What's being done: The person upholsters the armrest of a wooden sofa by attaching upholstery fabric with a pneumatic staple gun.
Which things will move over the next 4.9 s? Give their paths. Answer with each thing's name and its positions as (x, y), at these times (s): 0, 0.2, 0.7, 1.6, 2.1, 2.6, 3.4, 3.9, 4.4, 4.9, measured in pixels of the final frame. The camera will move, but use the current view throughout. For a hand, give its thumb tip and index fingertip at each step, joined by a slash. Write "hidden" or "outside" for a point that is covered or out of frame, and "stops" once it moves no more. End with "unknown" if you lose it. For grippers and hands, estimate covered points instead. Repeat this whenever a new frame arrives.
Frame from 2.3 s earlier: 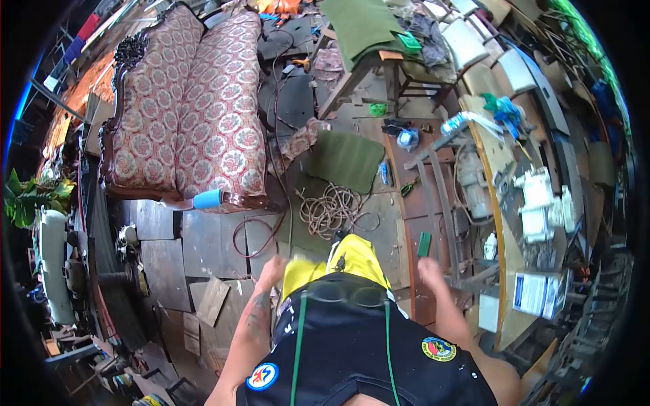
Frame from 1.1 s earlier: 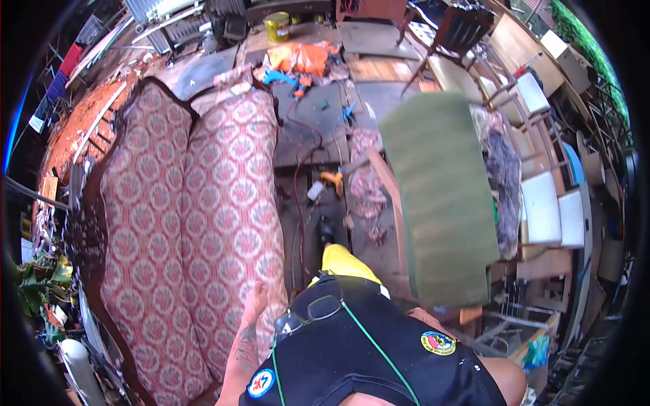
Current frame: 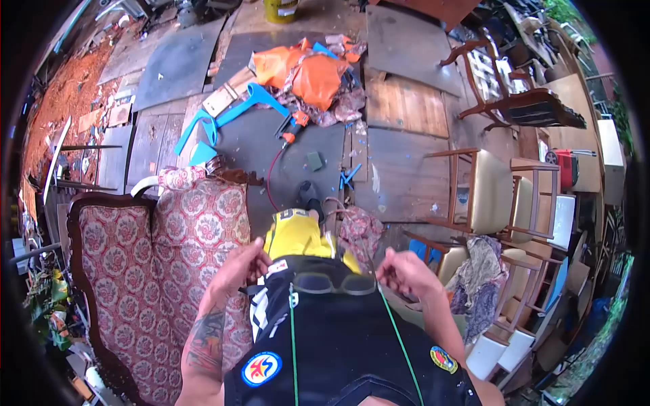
orange pneumatic staple gun: (295, 126) (295, 126) (295, 126) (295, 126) (295, 126) (295, 123) (261, 109) (241, 108) (250, 111) (226, 112)
left hand: (257, 241)/(266, 263) (268, 202)/(288, 237) (256, 16)/(233, 2) (110, 171)/(103, 164) (184, 163)/(176, 163) (191, 181)/(181, 179) (188, 177)/(184, 167) (185, 173)/(183, 165) (186, 184)/(186, 167) (190, 184)/(191, 167)
right hand: (387, 250)/(381, 277) (379, 193)/(376, 226) outside (192, 54)/(189, 52) (293, 125)/(301, 133) (294, 127)/(300, 127) (263, 114)/(265, 110) (238, 108)/(244, 113) (244, 113)/(251, 115) (230, 122)/(233, 122)

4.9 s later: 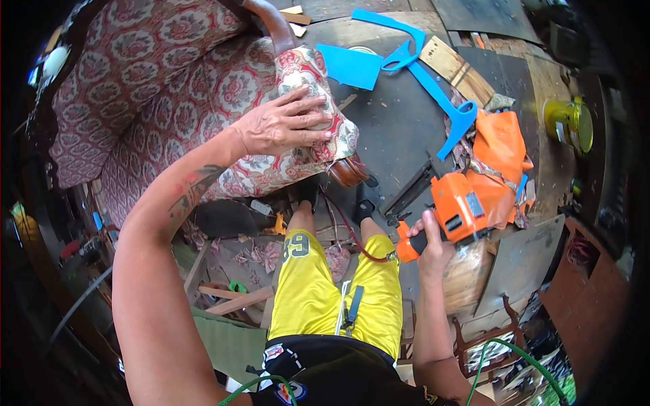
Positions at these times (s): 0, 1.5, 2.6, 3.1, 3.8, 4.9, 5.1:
orange pneumatic staple gun: (447, 211) (339, 206) (390, 241) (487, 250) (431, 261) (315, 151) (313, 149)
left hand: (300, 141)/(330, 136) (308, 135)/(315, 131) (316, 143)/(316, 133) (313, 136)/(319, 131) (306, 133)/(320, 130) (304, 134)/(315, 121) (304, 135)/(314, 120)
right hand: (427, 214)/(428, 216) (320, 236)/(332, 225) (364, 254)/(363, 262) (464, 261)/(463, 269) (406, 281)/(411, 271) (309, 192)/(320, 174) (309, 189)/(319, 171)

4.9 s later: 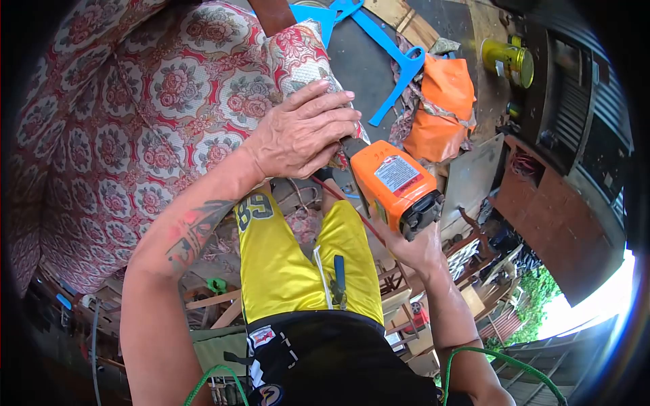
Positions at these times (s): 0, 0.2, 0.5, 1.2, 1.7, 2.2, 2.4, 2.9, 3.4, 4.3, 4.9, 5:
orange pneumatic staple gun: (393, 186) (391, 183) (387, 180) (384, 177) (387, 178) (495, 226) (510, 221) (526, 204) (495, 190) (419, 129) (349, 66) (348, 65)
left hand: (332, 145)/(351, 130) (331, 145)/(352, 129) (331, 146)/(352, 128) (325, 113)/(342, 93) (324, 112)/(340, 93) (337, 101)/(352, 67) (342, 93)/(351, 56) (344, 94)/(329, 57) (310, 73)/(298, 49) (288, 41)/(257, 30) (283, 39)/(253, 31) (282, 39)/(252, 31)
right hand: (372, 219)/(377, 197) (370, 216)/(375, 193) (368, 214)/(369, 191) (369, 214)/(365, 189) (371, 215)/(374, 190) (478, 230)/(474, 236) (499, 221)/(494, 228) (515, 204)/(509, 211) (473, 207)/(474, 204) (391, 172)/(397, 147) (322, 105)/(326, 80) (321, 105)/(326, 82)

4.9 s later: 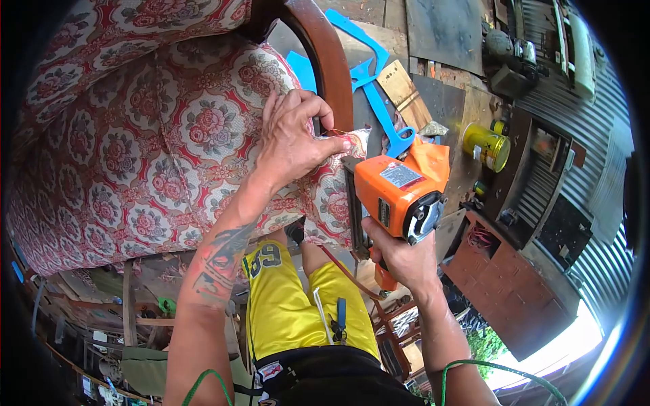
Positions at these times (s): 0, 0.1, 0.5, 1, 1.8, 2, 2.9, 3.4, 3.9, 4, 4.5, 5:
orange pneumatic staple gun: (394, 199) (394, 198) (391, 194) (390, 193) (385, 196) (390, 194) (486, 221) (490, 209) (455, 167) (437, 163) (396, 150) (390, 146)
left hand: (342, 142)/(321, 125) (341, 142)/(321, 125) (341, 141)/(321, 125) (325, 165)/(329, 151) (337, 189)/(317, 157) (337, 189)/(317, 157) (346, 201)/(318, 170) (368, 193)/(324, 177) (363, 190)/(330, 187) (363, 189)/(331, 186) (357, 189)/(334, 187) (358, 184)/(331, 183)
right hand: (368, 222)/(374, 203) (367, 222)/(373, 203) (360, 218)/(368, 198) (358, 215)/(367, 201) (357, 222)/(363, 197) (358, 216)/(366, 199) (469, 232)/(468, 230) (477, 218)/(475, 223) (437, 192)/(433, 185) (426, 184)/(422, 173) (401, 164)/(388, 146) (396, 160)/(387, 145)

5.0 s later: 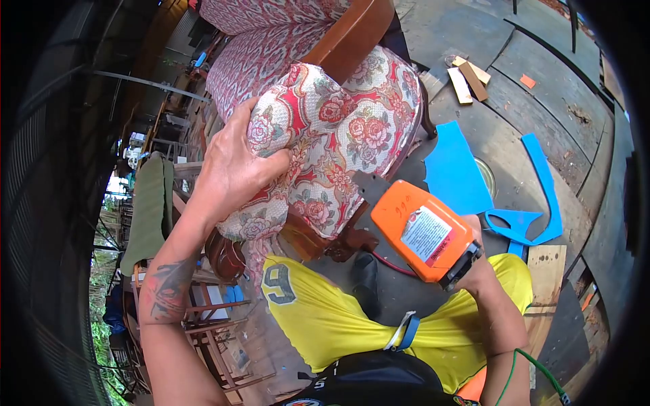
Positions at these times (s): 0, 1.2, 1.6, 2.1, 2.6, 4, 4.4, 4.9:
orange pneumatic staple gun: (419, 230) (353, 188) (369, 197) (351, 190) (349, 192) (392, 208) (449, 202) (504, 255)
left hand: (283, 152)/(259, 104) (279, 165)/(259, 98) (282, 164)/(259, 98) (279, 170)/(261, 98) (278, 135)/(264, 100) (259, 109)/(280, 103) (247, 102)/(279, 116) (275, 154)/(262, 100)
right hand: (410, 270)/(414, 219) (365, 228)/(361, 203) (372, 239)/(371, 208) (361, 233)/(352, 200) (359, 230)/(353, 198) (385, 243)/(384, 204) (437, 230)/(442, 216) (456, 247)/(447, 279)

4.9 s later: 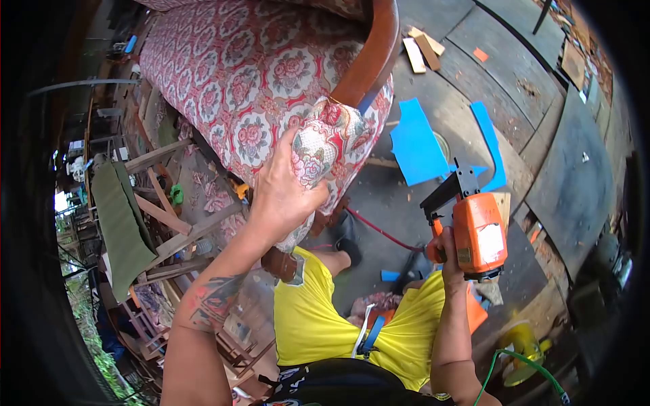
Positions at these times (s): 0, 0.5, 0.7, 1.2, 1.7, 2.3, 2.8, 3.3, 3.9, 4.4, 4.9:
orange pneumatic staple gun: (470, 231) (469, 289) (475, 323) (294, 394) (206, 62) (209, 100) (225, 115) (240, 121) (233, 126) (237, 127) (239, 128)
left hand: (320, 181)/(290, 128) (319, 181)/(294, 130) (311, 180)/(290, 127) (301, 188)/(295, 143) (288, 151)/(308, 154) (290, 157)/(303, 164) (290, 158)/(305, 164) (290, 157)/(301, 166) (293, 156)/(298, 171) (310, 158)/(321, 167) (322, 160)/(335, 169)
right hand: (443, 228)/(439, 245) (436, 292)/(432, 305) (433, 319)/(430, 331) (275, 357)/(283, 368) (188, 121)/(222, 104) (195, 127)/(218, 111) (218, 134)/(240, 127) (233, 139)/(252, 133) (226, 144)/(248, 138) (228, 145)/(249, 139) (233, 148)/(253, 141)

